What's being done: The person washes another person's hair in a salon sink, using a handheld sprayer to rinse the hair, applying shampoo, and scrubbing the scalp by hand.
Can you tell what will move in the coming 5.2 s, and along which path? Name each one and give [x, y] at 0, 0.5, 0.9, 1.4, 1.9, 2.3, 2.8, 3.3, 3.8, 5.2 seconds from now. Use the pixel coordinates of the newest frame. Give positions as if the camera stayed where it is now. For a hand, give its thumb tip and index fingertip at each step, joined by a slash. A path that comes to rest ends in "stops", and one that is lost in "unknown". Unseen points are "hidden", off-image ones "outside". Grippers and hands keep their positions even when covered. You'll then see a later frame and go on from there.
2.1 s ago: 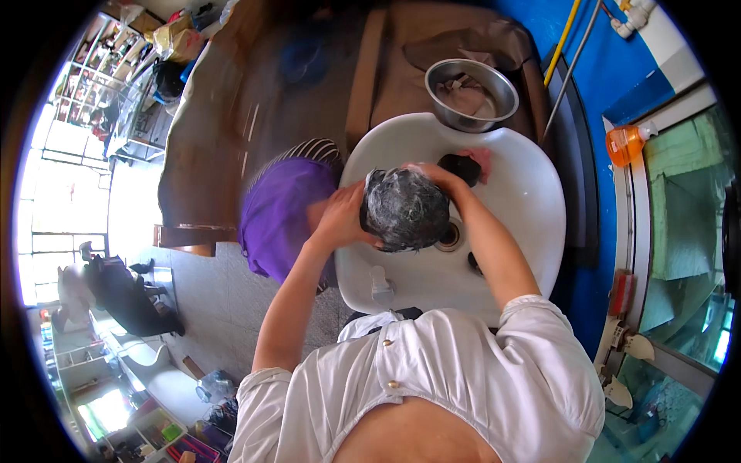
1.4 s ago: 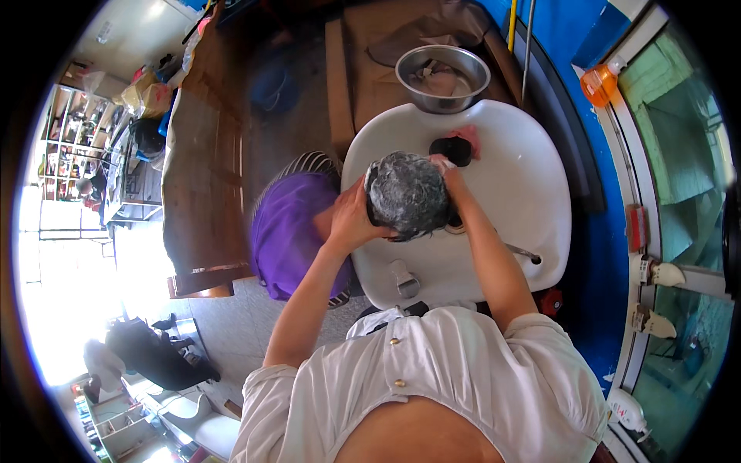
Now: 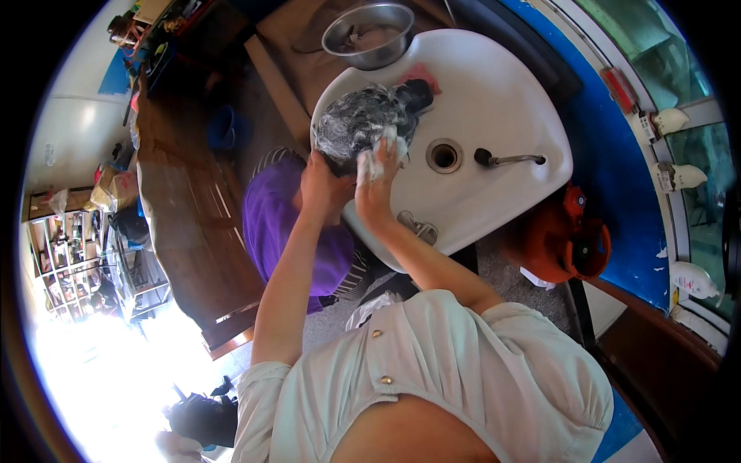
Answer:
left hand: [364, 175]/[321, 148] [362, 185]/[325, 152] [365, 181]/[324, 153] [374, 180]/[329, 156] [379, 185]/[332, 151] [379, 193]/[331, 153] stops
right hand: [375, 150]/[395, 130] [406, 139]/[400, 131] [403, 138]/[403, 125] [410, 106]/[399, 105] [383, 103]/[376, 107] [367, 106]/[360, 110] [368, 109]/[360, 116] [353, 134]/[347, 138] [367, 125]/[363, 130] [358, 150]/[352, 148]

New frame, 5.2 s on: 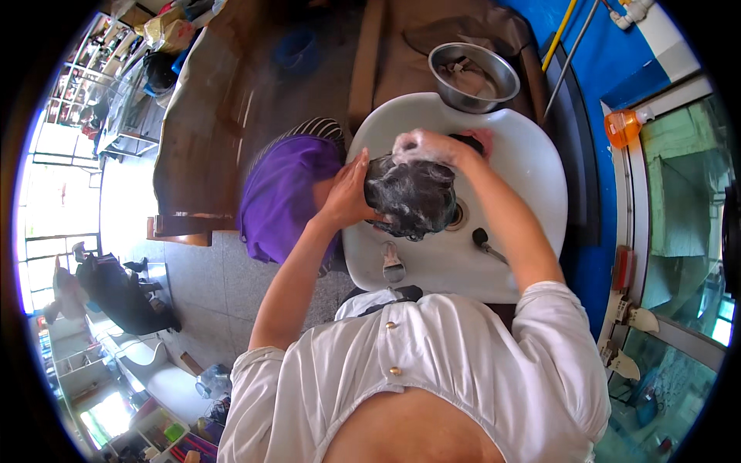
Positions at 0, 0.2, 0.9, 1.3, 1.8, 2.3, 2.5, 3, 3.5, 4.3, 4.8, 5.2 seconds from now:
left hand: [382, 220]/[360, 150] [381, 219]/[363, 151] [383, 221]/[375, 149] [382, 224]/[382, 150] [388, 207]/[380, 142] [382, 187]/[372, 141] [384, 183]/[376, 141] [381, 193]/[368, 140] [384, 198]/[372, 142] [390, 203]/[369, 146] [386, 213]/[366, 152] [384, 217]/[366, 154]
right hand: [395, 172]/[390, 166] [393, 165]/[389, 159] [430, 157]/[420, 160] [449, 156]/[433, 159] [428, 173]/[433, 166] [372, 187]/[377, 175] [438, 178]/[452, 173] [435, 185]/[439, 176] [453, 192]/[451, 182] [454, 157]/[447, 152] [433, 142]/[426, 137] [422, 139]/[417, 139]

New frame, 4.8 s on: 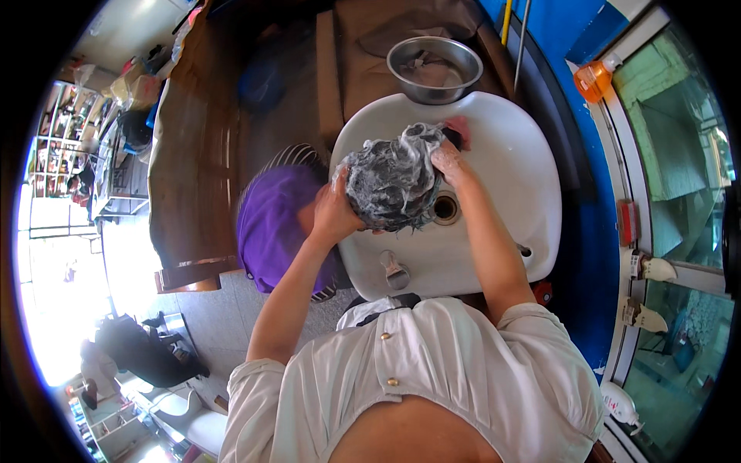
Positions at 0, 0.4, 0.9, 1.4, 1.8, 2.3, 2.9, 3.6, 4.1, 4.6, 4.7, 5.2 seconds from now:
left hand: [377, 221]/[345, 166] [376, 226]/[347, 168] [375, 230]/[352, 168] [373, 234]/[352, 174] [374, 229]/[352, 170] [380, 226]/[357, 166] [319, 173]/[321, 156] [334, 175]/[338, 161] [382, 230]/[353, 165] [386, 233]/[368, 167] [390, 229]/[372, 163] [386, 222]/[368, 164]
right hand: [409, 142]/[401, 137] [397, 140]/[393, 142] [386, 150]/[378, 155] [398, 168]/[392, 159] [417, 161]/[413, 161] [401, 150]/[395, 155] [384, 200]/[378, 186] [391, 232]/[381, 231] [393, 222]/[385, 207] [411, 160]/[410, 156] [421, 155]/[413, 162] [413, 160]/[413, 148]

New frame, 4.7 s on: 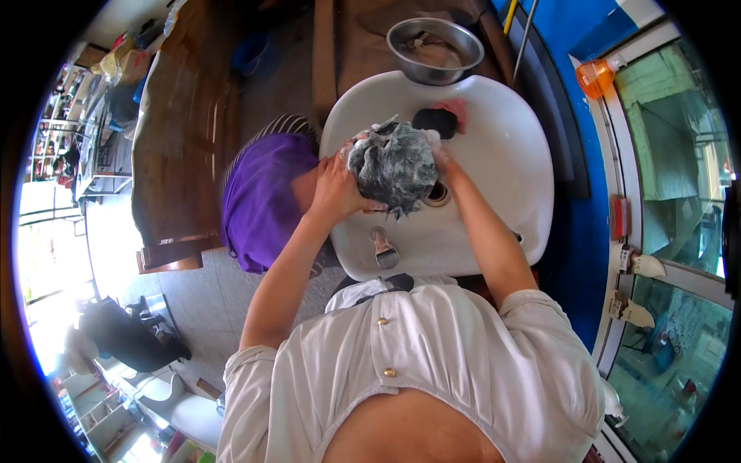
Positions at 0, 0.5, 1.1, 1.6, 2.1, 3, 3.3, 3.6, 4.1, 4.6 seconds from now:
black handheld sprayer with metal hose: [467, 208] [467, 208] [467, 208] [467, 208] [467, 208] [467, 208] [467, 208] [467, 208] [467, 208] [448, 216]
chrome faucet lever: [383, 248] [383, 248] [383, 248] [383, 248] [383, 248] [383, 248] [383, 248] [383, 248] [386, 239] [389, 230]
left hand: [380, 207]/[364, 140] [377, 200]/[360, 141] [367, 196]/[356, 149] [380, 192]/[354, 130] [379, 192]/[349, 129] [378, 203]/[348, 139] [363, 193]/[340, 161] [388, 209]/[344, 164] [422, 194]/[426, 167] [398, 243]/[398, 228]
right hand: [414, 134]/[406, 140] [408, 137]/[408, 125] [342, 156]/[351, 140] [431, 163]/[427, 151] [402, 177]/[410, 158] [415, 132]/[416, 127] [348, 206]/[339, 191] [349, 149]/[352, 140] [419, 183]/[412, 172] [448, 219]/[449, 210]

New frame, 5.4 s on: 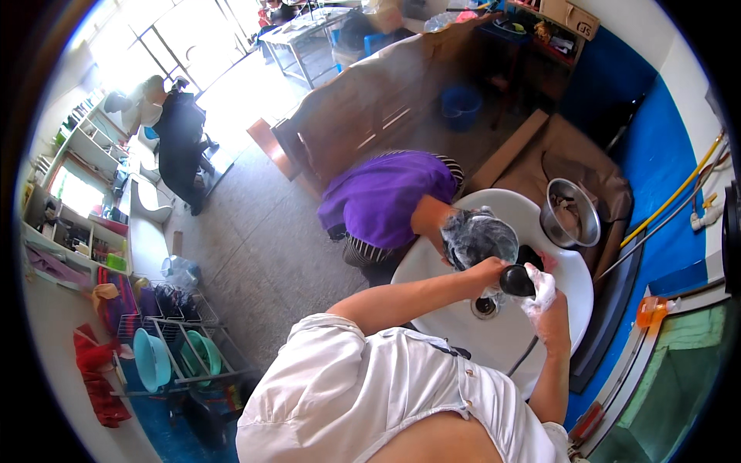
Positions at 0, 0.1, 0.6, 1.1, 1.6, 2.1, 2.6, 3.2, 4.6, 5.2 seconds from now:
black handheld sprayer with metal hose: [516, 280] [517, 275] [519, 274] [528, 304] [514, 278] [487, 272] [506, 242] [522, 199] [506, 202] [511, 209]
left hand: [513, 281]/[517, 281] [523, 271]/[528, 276] [519, 292]/[520, 284] [528, 319]/[530, 303] [515, 295]/[518, 273] [509, 270]/[517, 271] [512, 255]/[508, 242] [522, 222]/[527, 207] [505, 221]/[508, 209] [509, 229]/[514, 217]
right hand: [522, 300]/[528, 267] [532, 294]/[532, 259] [534, 289]/[537, 287] [496, 303]/[507, 289] [532, 288]/[528, 271] [527, 268]/[520, 255] [536, 244]/[526, 237] [484, 240]/[490, 235] [477, 238]/[482, 235] [465, 226]/[472, 221]

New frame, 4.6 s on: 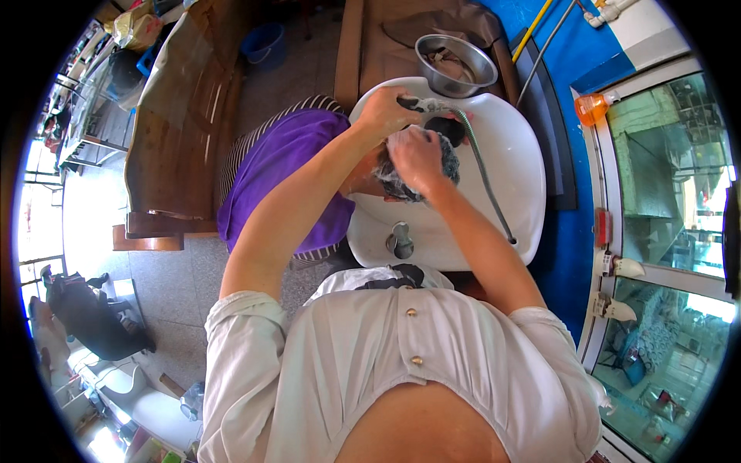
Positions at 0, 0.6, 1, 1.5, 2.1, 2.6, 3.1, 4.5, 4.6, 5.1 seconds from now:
black handheld sprayer with metal hose: [408, 102] [421, 107] [428, 115] [416, 129] [415, 127] [417, 113] [410, 94] [405, 123] [411, 126] [403, 135]
left hand: [416, 121]/[408, 105] [430, 127]/[423, 109] [435, 136]/[431, 116] [425, 150]/[423, 132] [425, 146]/[420, 128] [432, 131]/[425, 117] [428, 110]/[421, 96] [425, 126]/[410, 118] [424, 129]/[411, 120] [423, 134]/[409, 127]
right hand: [395, 153]/[396, 146] [375, 152]/[376, 141] [381, 160]/[383, 141] [418, 204]/[408, 198] [413, 199]/[402, 194] [401, 184]/[392, 178] [374, 169]/[364, 154] [405, 143]/[398, 143] [407, 140]/[400, 139] [406, 136]/[400, 139]

